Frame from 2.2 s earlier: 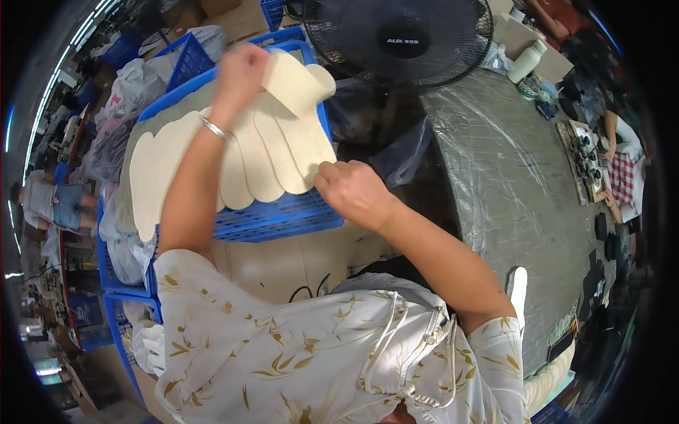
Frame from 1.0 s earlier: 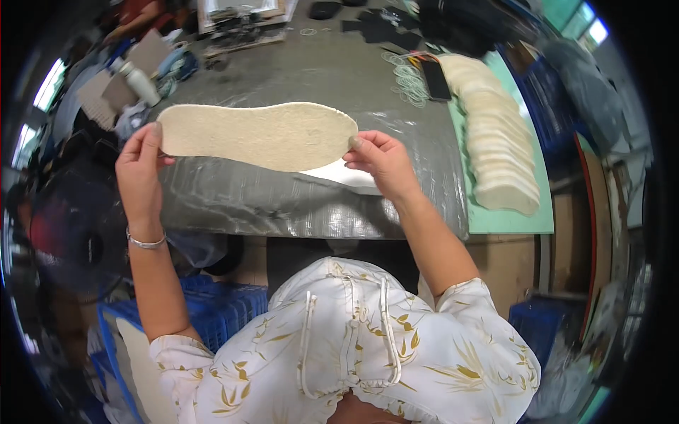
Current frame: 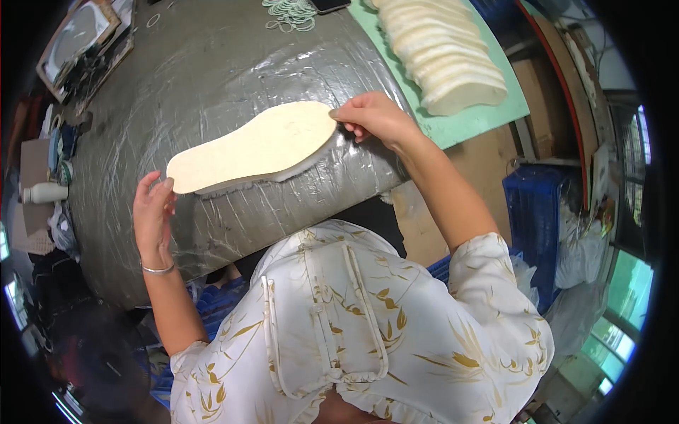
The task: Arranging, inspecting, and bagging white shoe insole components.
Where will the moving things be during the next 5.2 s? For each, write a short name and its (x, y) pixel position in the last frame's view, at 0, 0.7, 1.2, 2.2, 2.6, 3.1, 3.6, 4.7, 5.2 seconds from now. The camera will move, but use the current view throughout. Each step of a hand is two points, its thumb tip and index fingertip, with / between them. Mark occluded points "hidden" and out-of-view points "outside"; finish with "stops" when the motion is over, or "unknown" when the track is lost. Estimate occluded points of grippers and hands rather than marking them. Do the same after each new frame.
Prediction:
left hand: (168, 182)/(159, 174) (162, 178)/(155, 173) (163, 178)/(156, 173) (176, 177)/(170, 171) (186, 171)/(182, 164) (197, 180)/(202, 176) (202, 178)/(210, 178) (248, 199)/(213, 161) (269, 211)/(253, 167)
right hand: (331, 115)/(342, 125) (324, 118)/(332, 126) (321, 118)/(332, 126) (310, 117)/(322, 108) (238, 176)/(218, 141) (234, 174)/(217, 144) (237, 175)/(220, 156) (258, 154)/(236, 126) (288, 192)/(266, 169)

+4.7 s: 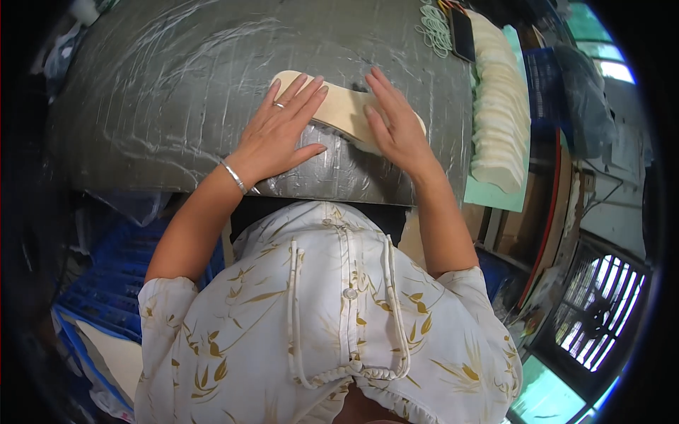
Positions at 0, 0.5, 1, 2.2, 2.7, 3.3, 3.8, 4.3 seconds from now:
beige foam insole: (348, 110) (348, 110) (348, 110) (423, 72) (415, 40) (410, 24) (402, 22) (415, 31)
white fleece insole: (345, 135) (345, 135) (345, 135) (419, 81) (410, 58) (406, 43) (393, 40) (410, 54)
left hand: (322, 145)/(327, 90) (328, 169)/(347, 122) (335, 157)/(352, 118) (381, 63)/outside (379, 52)/(392, 33) (372, 37)/(384, 18) (369, 34)/(380, 16) (383, 50)/(392, 33)
right hand: (366, 116)/(369, 81) (360, 164)/(359, 132) (389, 157)/(415, 118) (448, 101)/(457, 78) (456, 79)/(482, 56) (472, 54)/(484, 45) (451, 58)/(465, 51) (463, 64)/(481, 57)

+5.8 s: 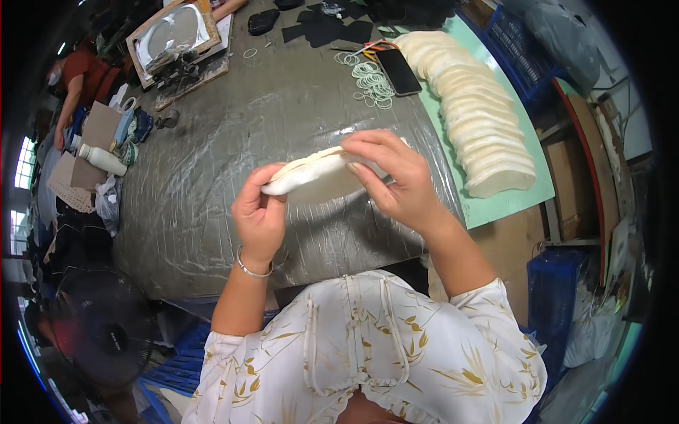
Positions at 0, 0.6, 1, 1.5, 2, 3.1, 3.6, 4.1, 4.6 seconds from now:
beige foam insole: (316, 157) (321, 162) (317, 162) (321, 153) (322, 161) (343, 188) (346, 194) (372, 203) (354, 199)
white fleece insole: (320, 175) (323, 180) (321, 179) (322, 173) (325, 177) (343, 200) (345, 206) (370, 212) (353, 209)
left hand: (285, 184)/(285, 168) (287, 190)/(283, 173) (288, 189)/(283, 172) (284, 187)/(279, 169) (293, 189)/(297, 175) (318, 194)/(324, 184) (315, 200)/(318, 191) (332, 205)/(334, 198) (333, 200)/(335, 196)
right hand: (353, 169)/(348, 146) (352, 167)/(350, 159) (344, 166)/(343, 156) (347, 170)/(338, 154) (349, 162)/(351, 154) (349, 188)/(344, 174) (356, 204)/(356, 193) (402, 192)/(398, 183) (365, 209)/(366, 200)

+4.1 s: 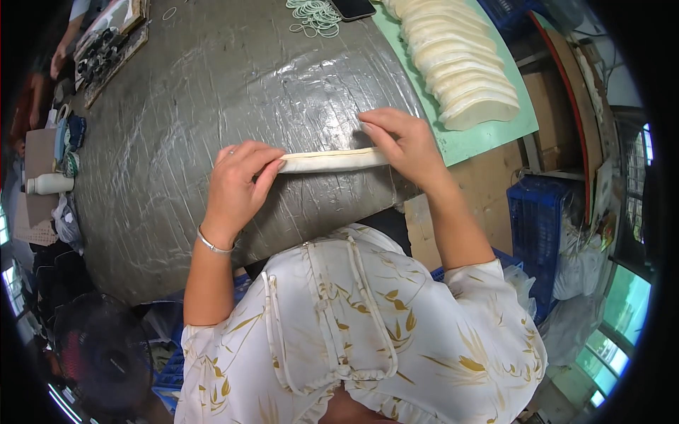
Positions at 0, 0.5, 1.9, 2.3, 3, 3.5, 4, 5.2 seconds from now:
beige foam insole: (327, 154) (304, 152) (341, 140) (347, 148) (350, 149) (338, 155) (341, 155) (346, 163)
white fleece insole: (327, 164) (305, 164) (341, 160) (339, 167) (338, 169) (336, 171) (336, 175) (346, 180)
left hand: (278, 164)/(279, 155) (278, 157)/(280, 153) (333, 151)/(336, 140) (338, 148)/(334, 145) (345, 148)/(340, 148) (344, 148)/(340, 147) (343, 147)/(338, 142) (336, 174)/(344, 160)
right hand: (363, 134)/(358, 123) (320, 161)/(320, 150) (372, 156)/(366, 143) (376, 168)/(369, 154) (373, 168)/(372, 160) (357, 167)/(361, 159) (361, 165)/(363, 159) (363, 168)/(365, 162)

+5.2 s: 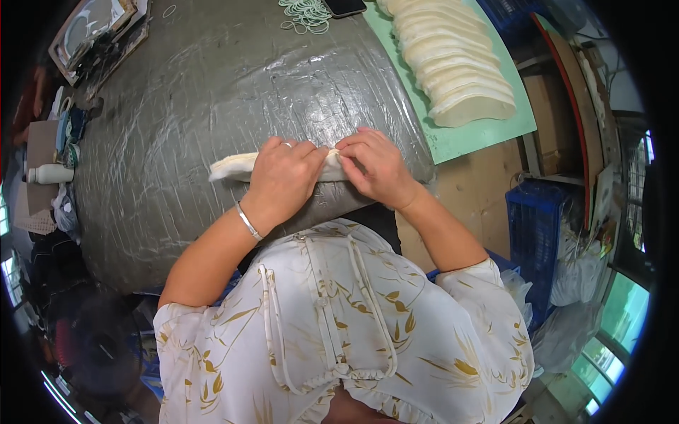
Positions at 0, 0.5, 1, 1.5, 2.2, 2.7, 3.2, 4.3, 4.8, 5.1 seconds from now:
beige foam insole: (328, 156) (330, 157) (329, 158) (333, 160) (337, 161) (335, 127) (328, 96) (221, 76) (225, 72) (239, 84)
white fleece insole: (328, 173) (329, 172) (329, 171) (333, 174) (336, 177) (336, 148) (332, 119) (239, 150) (229, 137) (234, 151)
left hand: (318, 167)/(326, 153) (317, 167)/(323, 160) (316, 169)/(323, 160) (317, 172)/(326, 161) (319, 169)/(324, 162) (294, 153)/(300, 133) (302, 132)/(306, 107) (208, 44)/(229, 57) (199, 40)/(289, 38) (226, 44)/(300, 64)
right hand: (345, 161)/(346, 155) (358, 165)/(357, 158) (354, 166)/(360, 162) (356, 162)/(360, 152) (368, 160)/(366, 153) (375, 149)/(367, 129) (362, 111)/(365, 86) (264, 110)/(248, 106) (258, 105)/(224, 60) (270, 113)/(247, 111)

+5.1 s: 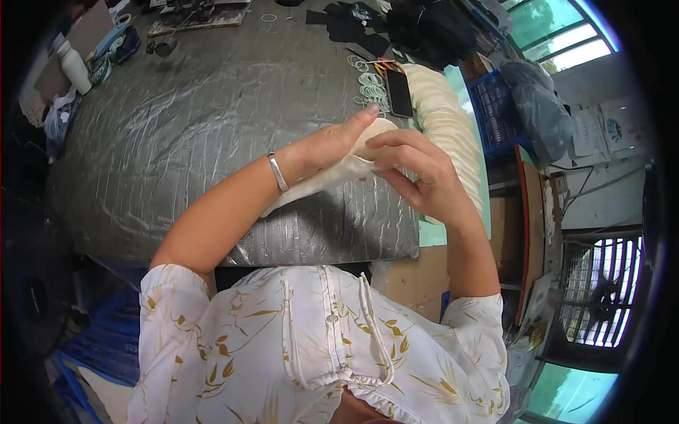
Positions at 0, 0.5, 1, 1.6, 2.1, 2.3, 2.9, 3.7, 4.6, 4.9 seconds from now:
beige foam insole: (366, 138) (378, 150) (383, 156) (376, 167) (381, 168) (382, 163) (344, 113) (365, 141) (340, 191) (335, 193)
white fleece insole: (331, 178) (368, 178) (373, 178) (370, 184) (378, 186) (378, 183) (330, 129) (356, 163) (335, 202) (332, 204)
left hand: (374, 107)/(392, 146) (361, 184)/(382, 151) (355, 188)/(367, 167) (369, 194)/(383, 173) (358, 183)/(374, 167) (364, 182)/(376, 167) (295, 99)/(319, 96) (355, 154)/(353, 138) (289, 188)/(297, 180) (294, 196)/(300, 183)
right hand: (385, 170)/(383, 163) (397, 175)/(395, 166) (401, 170)/(402, 161) (395, 175)/(399, 167) (403, 188)/(408, 170) (401, 179)/(404, 162) (364, 155)/(371, 132) (379, 158)/(374, 140) (351, 202)/(358, 182) (352, 203)/(351, 194)

